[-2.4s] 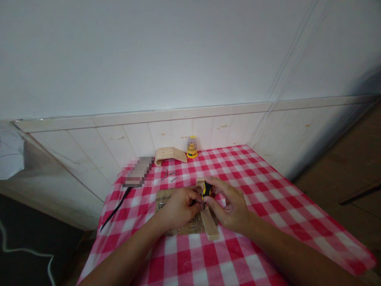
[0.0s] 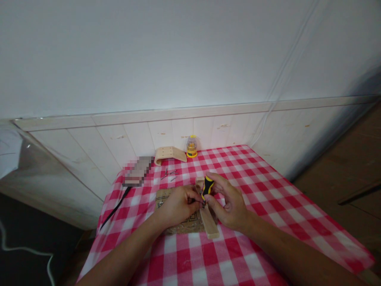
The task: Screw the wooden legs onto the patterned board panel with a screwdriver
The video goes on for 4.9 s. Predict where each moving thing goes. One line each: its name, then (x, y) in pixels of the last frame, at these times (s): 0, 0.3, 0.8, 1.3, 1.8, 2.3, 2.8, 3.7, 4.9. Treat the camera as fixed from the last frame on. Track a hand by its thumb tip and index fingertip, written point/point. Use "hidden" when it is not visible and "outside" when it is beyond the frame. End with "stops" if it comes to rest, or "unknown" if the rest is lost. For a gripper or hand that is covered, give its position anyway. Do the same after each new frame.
yellow and black screwdriver: (207, 188) (207, 188) (217, 177) (210, 176) (208, 177) (208, 177) (208, 177) (206, 177) (204, 179)
left hand: (201, 204)/(207, 210) (201, 203)/(206, 209) (199, 195)/(200, 197) (198, 192)/(207, 195) (199, 192)/(206, 195) (198, 192)/(208, 194) stops
right hand: (208, 195)/(207, 174) (207, 195)/(207, 174) (213, 185)/(221, 164) (209, 183)/(215, 163) (208, 183)/(208, 164) (209, 184)/(210, 163) (208, 184)/(208, 163) (207, 183)/(206, 163) (206, 185)/(202, 167)

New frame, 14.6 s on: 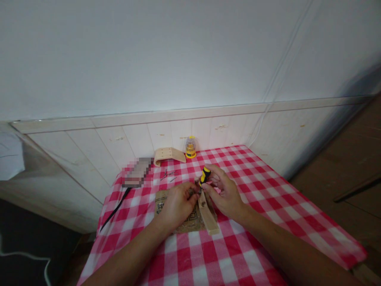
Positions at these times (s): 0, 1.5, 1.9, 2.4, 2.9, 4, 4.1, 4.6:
left hand: (194, 194)/(200, 192) (195, 194)/(205, 193) (194, 194)/(206, 194) (196, 193)/(206, 196) (195, 193)/(205, 195) (194, 196)/(208, 197) stops

